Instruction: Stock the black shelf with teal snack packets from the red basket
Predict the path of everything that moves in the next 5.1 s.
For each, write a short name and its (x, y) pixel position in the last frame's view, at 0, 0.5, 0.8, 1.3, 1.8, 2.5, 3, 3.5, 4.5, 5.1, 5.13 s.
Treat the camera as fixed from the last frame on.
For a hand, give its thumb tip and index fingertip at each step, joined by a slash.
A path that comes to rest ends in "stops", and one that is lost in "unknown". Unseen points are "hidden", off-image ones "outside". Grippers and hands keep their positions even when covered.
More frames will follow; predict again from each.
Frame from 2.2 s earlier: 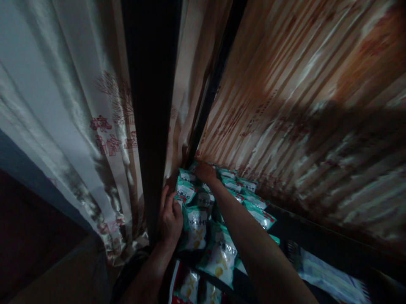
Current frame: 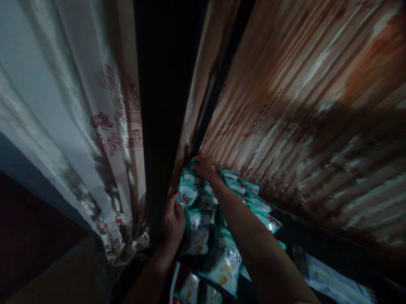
left hand: (175, 203)/(179, 195) (176, 203)/(179, 195) (175, 203)/(179, 195) (175, 203)/(178, 194) (179, 206)/(181, 199) (199, 240)/(202, 225) (204, 257)/(201, 234) (204, 249)/(200, 228) (205, 246)/(203, 225) (204, 243)/(204, 224) (205, 243)/(204, 224)
right hand: (196, 163)/(190, 161) (196, 164)/(195, 160) (196, 164)/(194, 160) (199, 162)/(196, 159) (218, 170)/(212, 165) outside/(255, 299) (224, 276)/(214, 255) (221, 265)/(212, 248) (214, 212)/(203, 199) (208, 196)/(203, 194) (208, 196)/(204, 194)

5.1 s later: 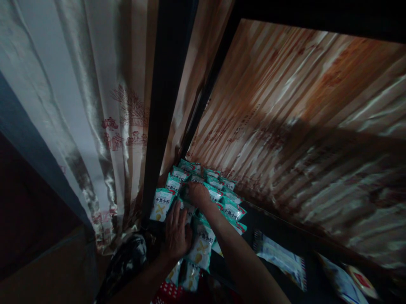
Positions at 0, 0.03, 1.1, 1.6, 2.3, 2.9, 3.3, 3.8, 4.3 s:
left hand: (186, 224)/(186, 210) (186, 224)/(187, 210) (186, 221)/(187, 208) (186, 221)/(187, 208) (185, 220)/(187, 208) (186, 221)/(186, 207) (186, 223)/(186, 209) (187, 234)/(188, 218) (195, 260)/(198, 239)
right hand: (192, 189)/(188, 188) (192, 189)/(189, 188) (196, 174)/(193, 174) (198, 174)/(193, 171) (195, 169)/(192, 170) (195, 168)/(193, 168) (220, 198)/(214, 191) (220, 267)/(216, 252) (208, 263)/(209, 244)

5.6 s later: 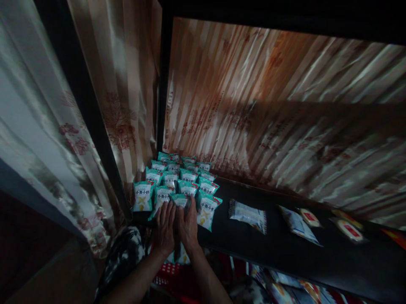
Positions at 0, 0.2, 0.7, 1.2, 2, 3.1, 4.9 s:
right hand: (182, 208)/(190, 197) (181, 207)/(189, 196) (188, 190)/(198, 182) (187, 184)/(197, 177) (186, 171)/(189, 165) (186, 163)/(188, 162) (194, 153)/(195, 158)

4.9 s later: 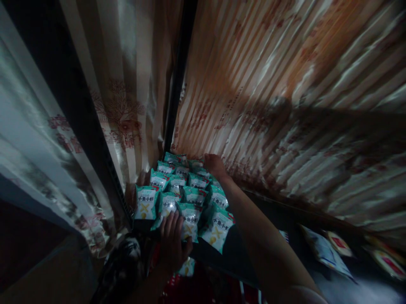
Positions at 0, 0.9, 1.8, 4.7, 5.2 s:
teal snack packet: (218, 229) (218, 229) (224, 234) (214, 222) (214, 226)
left hand: (186, 235)/(183, 218) (188, 239)/(182, 220) (212, 261)/(222, 247) (213, 250)/(219, 242) (213, 262)/(219, 255)
right hand: (205, 157)/(205, 161) (227, 167)/(222, 170) (236, 235)/(231, 220) (233, 189)/(219, 188) (246, 224)/(232, 215)

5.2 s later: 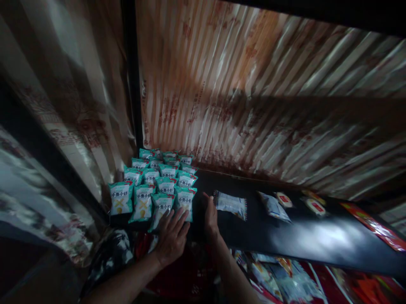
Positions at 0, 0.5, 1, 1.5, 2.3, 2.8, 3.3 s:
left hand: (185, 233)/(190, 226) (172, 257)/(181, 242) (162, 253)/(167, 234) (159, 252)/(166, 234) (158, 246)/(164, 230) (159, 250)/(166, 233) (161, 260)/(170, 244)
right hand: (212, 197)/(203, 193) (200, 228)/(193, 217) (196, 230)/(190, 217) (189, 227)/(187, 215) (190, 228)/(188, 215) (191, 230)/(190, 217) (194, 229)/(190, 220)

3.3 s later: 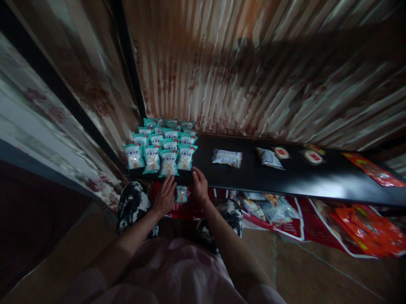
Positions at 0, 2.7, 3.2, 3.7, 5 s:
teal snack packet: (182, 195) hidden (184, 198) (184, 205) (187, 201)

